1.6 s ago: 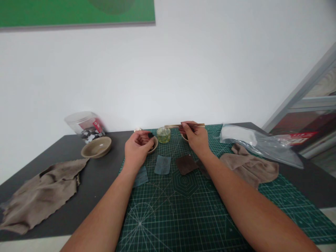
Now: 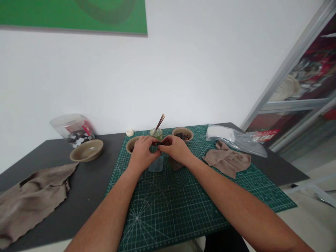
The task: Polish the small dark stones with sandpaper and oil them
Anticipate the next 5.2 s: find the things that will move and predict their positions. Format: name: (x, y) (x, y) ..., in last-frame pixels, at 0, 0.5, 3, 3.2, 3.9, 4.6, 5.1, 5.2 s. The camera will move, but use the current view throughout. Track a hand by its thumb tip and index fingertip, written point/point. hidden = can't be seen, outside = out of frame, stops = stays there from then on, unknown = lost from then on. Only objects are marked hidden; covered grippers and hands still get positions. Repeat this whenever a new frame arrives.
handful of small dark stones: (132, 148) (132, 148) hidden hidden (153, 135) (121, 138) (118, 141) (119, 140)
left hand: (157, 149)/(158, 143) (132, 136)/(131, 133) (117, 139)/(114, 134) (123, 140)/(125, 137) (144, 149)/(144, 147) (117, 135)/(125, 133) (118, 137)/(122, 137) (119, 137)/(121, 139)
right hand: (160, 146)/(162, 144) (181, 138)/(185, 139) (134, 133)/(136, 139) unknown

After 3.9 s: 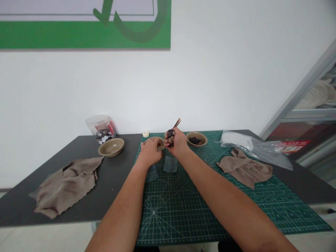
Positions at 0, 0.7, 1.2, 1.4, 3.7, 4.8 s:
handful of small dark stones: (170, 137) (142, 137) (139, 140) (140, 139) (142, 137) (146, 137)
left hand: (160, 149)/(161, 147) (138, 134)/(146, 133) (139, 136)/(143, 137) (140, 137)/(142, 138) (151, 137)/(148, 135) (157, 137)/(152, 136)
right hand: (171, 130)/(168, 131) (139, 135)/(140, 137) (141, 130)/(139, 132) (141, 129)/(139, 131) (147, 129)/(144, 136) (151, 140)/(152, 138)

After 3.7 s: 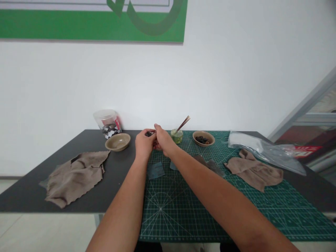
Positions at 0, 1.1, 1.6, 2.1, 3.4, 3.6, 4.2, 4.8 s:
handful of small dark stones: (150, 134) (154, 133) (148, 133) (142, 133) (141, 133) (144, 133) (151, 131) (156, 135)
left hand: (158, 134)/(155, 132) (165, 134)/(159, 133) (158, 128)/(153, 132) (150, 126)/(146, 130) (149, 126)/(147, 130) (150, 128)/(150, 129) (155, 135)/(153, 127) (159, 140)/(159, 127)
right hand: (154, 126)/(151, 133) (158, 137)/(159, 135) (155, 134)/(157, 134) (161, 130)/(160, 130) (157, 147)/(154, 147) (157, 143)/(155, 145) (149, 137)/(149, 131) (158, 140)/(154, 134)

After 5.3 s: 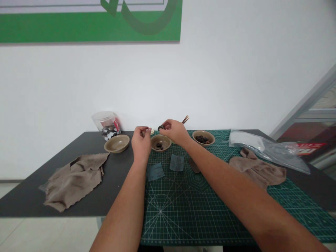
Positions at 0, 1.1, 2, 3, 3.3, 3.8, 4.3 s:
handful of small dark stones: (143, 133) (149, 135) (141, 139) (146, 136) (149, 137) (149, 138) (142, 140)
left hand: (150, 130)/(148, 130) (149, 127)/(143, 132) (133, 126)/(140, 133) (140, 126)/(147, 132) (141, 123)/(150, 127) (142, 125)/(151, 131) (136, 130)/(141, 131)
right hand: (159, 131)/(160, 129) (155, 128)/(154, 128) (161, 140)/(163, 137) (147, 137)/(143, 133) (150, 140)/(145, 136) (154, 135)/(152, 130) (160, 145)/(161, 144)

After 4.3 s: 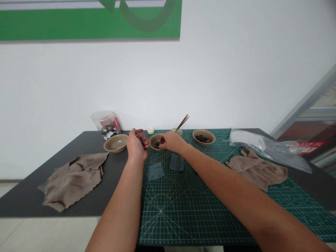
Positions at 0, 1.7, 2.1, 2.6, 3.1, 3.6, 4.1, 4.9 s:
handful of small dark stones: (142, 139) (150, 141) (149, 143) (149, 142) (160, 144) stops
left hand: (135, 129)/(140, 130) (146, 129)/(151, 128) (142, 127)/(151, 131) (142, 129)/(150, 133) (140, 128)/(148, 132) (135, 127)/(146, 132) (135, 126)/(147, 132) unknown
right hand: (160, 145)/(161, 143) (154, 147)/(151, 143) (154, 146)/(153, 142) (152, 138)/(157, 132) (163, 142)/(161, 135) (165, 144)/(162, 143) (165, 143)/(164, 143) (163, 145)/(162, 140)

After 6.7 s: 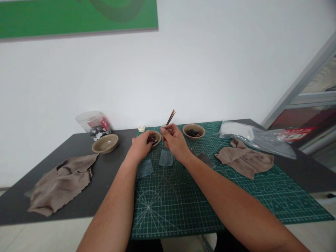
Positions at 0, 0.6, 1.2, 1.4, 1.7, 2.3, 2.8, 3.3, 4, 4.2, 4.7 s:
worn gray sandpaper piece: (206, 160) (202, 158) (199, 156) (197, 153) (205, 158) (182, 133) (185, 136) (186, 137) stops
small dark stone: hidden hidden hidden hidden hidden (178, 136) (181, 139) stops
left hand: (151, 143)/(156, 136) (177, 145)/(178, 146) (181, 133)/(180, 130) (178, 135)/(176, 133) (176, 135)/(175, 131) (180, 138)/(177, 135) (183, 142)/(181, 139) (182, 140)/(180, 140) (181, 143)/(182, 143) (182, 143)/(182, 143) (182, 142)/(183, 139)
right hand: (159, 129)/(161, 131) (177, 134)/(177, 145) (193, 162)/(191, 150) (194, 161)/(192, 148) (206, 162)/(204, 160) (182, 137)/(184, 139) (184, 139)/(185, 135) (184, 137)/(184, 137) (186, 137)/(187, 137) stops

